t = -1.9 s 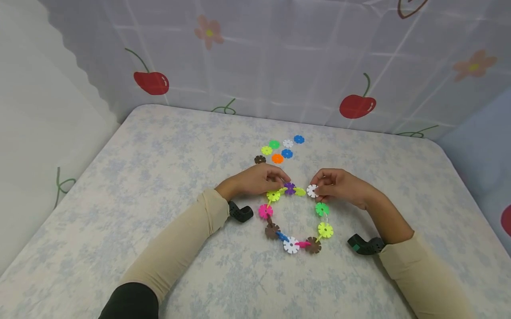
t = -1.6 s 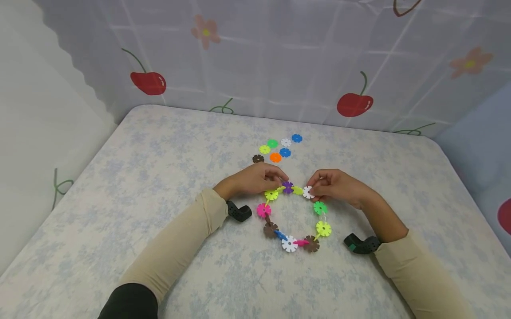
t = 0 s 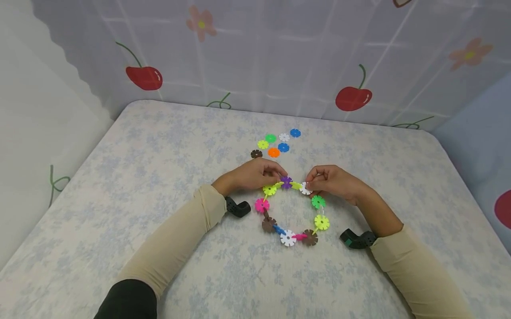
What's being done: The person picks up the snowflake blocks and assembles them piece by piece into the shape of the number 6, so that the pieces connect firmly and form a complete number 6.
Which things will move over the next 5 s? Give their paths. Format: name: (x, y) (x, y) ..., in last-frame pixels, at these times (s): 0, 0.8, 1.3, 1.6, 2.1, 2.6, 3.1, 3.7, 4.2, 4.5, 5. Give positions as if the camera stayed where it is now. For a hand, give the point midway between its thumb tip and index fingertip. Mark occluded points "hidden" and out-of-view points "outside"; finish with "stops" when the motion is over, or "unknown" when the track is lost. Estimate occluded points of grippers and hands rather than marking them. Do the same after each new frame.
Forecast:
right hand: (309, 186) (309, 186) (309, 186) (309, 186) (308, 186) (311, 185) (314, 183) (313, 181) (312, 182) (324, 193) (313, 191)

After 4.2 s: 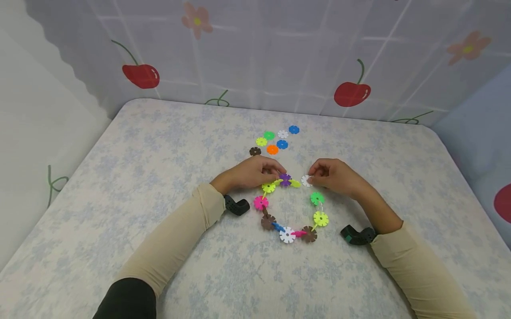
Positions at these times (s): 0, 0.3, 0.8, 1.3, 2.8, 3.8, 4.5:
right hand: (311, 179) (323, 190) (312, 188) (307, 187) (309, 179) (305, 181) (304, 184)

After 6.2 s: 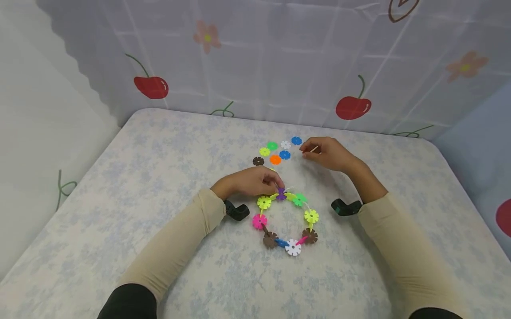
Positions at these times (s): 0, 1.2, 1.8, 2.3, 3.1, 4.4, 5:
white snowflake block: (289, 189) (286, 187) (286, 188) (284, 189) (281, 189) (277, 187) (275, 189)
blue snowflake block: (296, 141) (305, 173) (294, 184) (292, 185) (287, 184) (283, 184) (281, 185)
blue snowflake block: (285, 155) (285, 155) (285, 155) (285, 155) (285, 155) (296, 170) (289, 178)
right hand: (305, 154) (308, 170) (298, 182) (297, 183) (294, 176) (299, 171) (295, 177)

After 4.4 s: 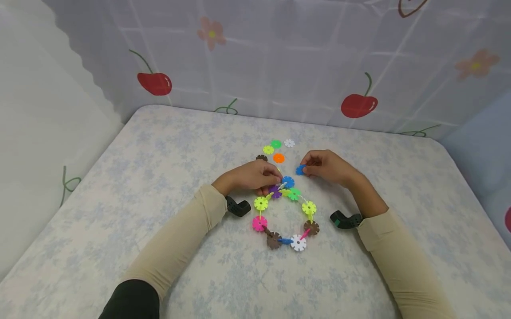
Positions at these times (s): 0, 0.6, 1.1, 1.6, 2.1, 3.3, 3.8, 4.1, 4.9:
blue snowflake block: (301, 169) (294, 177) (294, 177) (293, 177) (293, 178) (289, 178) stops
white snowflake block: (290, 143) (290, 143) (290, 143) (290, 143) (290, 143) (289, 144) (298, 164) (296, 171) (291, 172)
right hand: (304, 170) (300, 176) (298, 177) (296, 179) (295, 180) (291, 142) (301, 161) (300, 167) (293, 170)

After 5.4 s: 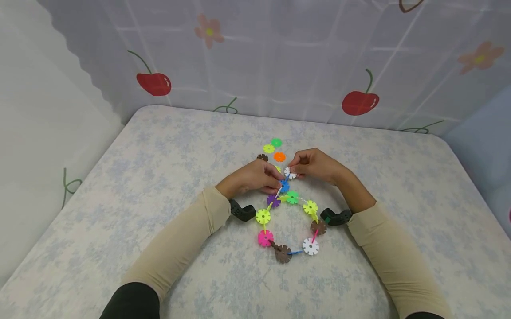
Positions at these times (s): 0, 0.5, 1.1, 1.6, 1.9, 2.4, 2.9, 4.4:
white snowflake block: (279, 192) (273, 195) (273, 195) (273, 196) (272, 196) (270, 198) stops
blue snowflake block: (283, 186) (277, 187) (277, 188) (277, 189) (276, 188) (274, 191) stops
blue snowflake block: (287, 179) (281, 180) (280, 180) (281, 182) (279, 182) (278, 183) stops
white snowflake block: (291, 173) (284, 173) (284, 173) (283, 175) (282, 175) (282, 176) stops
orange snowflake block: (279, 157) (279, 157) (293, 167) (292, 171) (292, 172) (290, 174) stops
neon yellow snowflake block: (277, 168) (277, 168) (277, 168) (277, 168) (277, 168) (277, 168) (277, 168) (296, 173)
left hand: (285, 184) (281, 179) (280, 173) (283, 172) (283, 173) (282, 174) stops
right hand: (292, 170) (290, 157) (296, 167) (298, 173) (299, 175) (295, 177) (291, 168) (302, 171)

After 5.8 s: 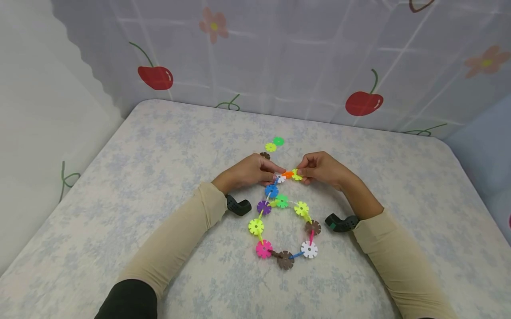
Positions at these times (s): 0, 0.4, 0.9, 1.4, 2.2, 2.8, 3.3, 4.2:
orange snowflake block: (288, 175) (287, 175) (287, 173) (286, 169) (284, 167) stops
neon yellow snowflake block: (297, 175) (295, 175) (295, 172) (293, 168) (292, 165) (289, 165) stops
green snowflake block: (279, 141) (279, 141) (279, 141) (280, 143) (307, 160) (299, 167) stops
right hand: (300, 173) (299, 173) (299, 155) (283, 143) (308, 158) (306, 169) (304, 170) (301, 169)

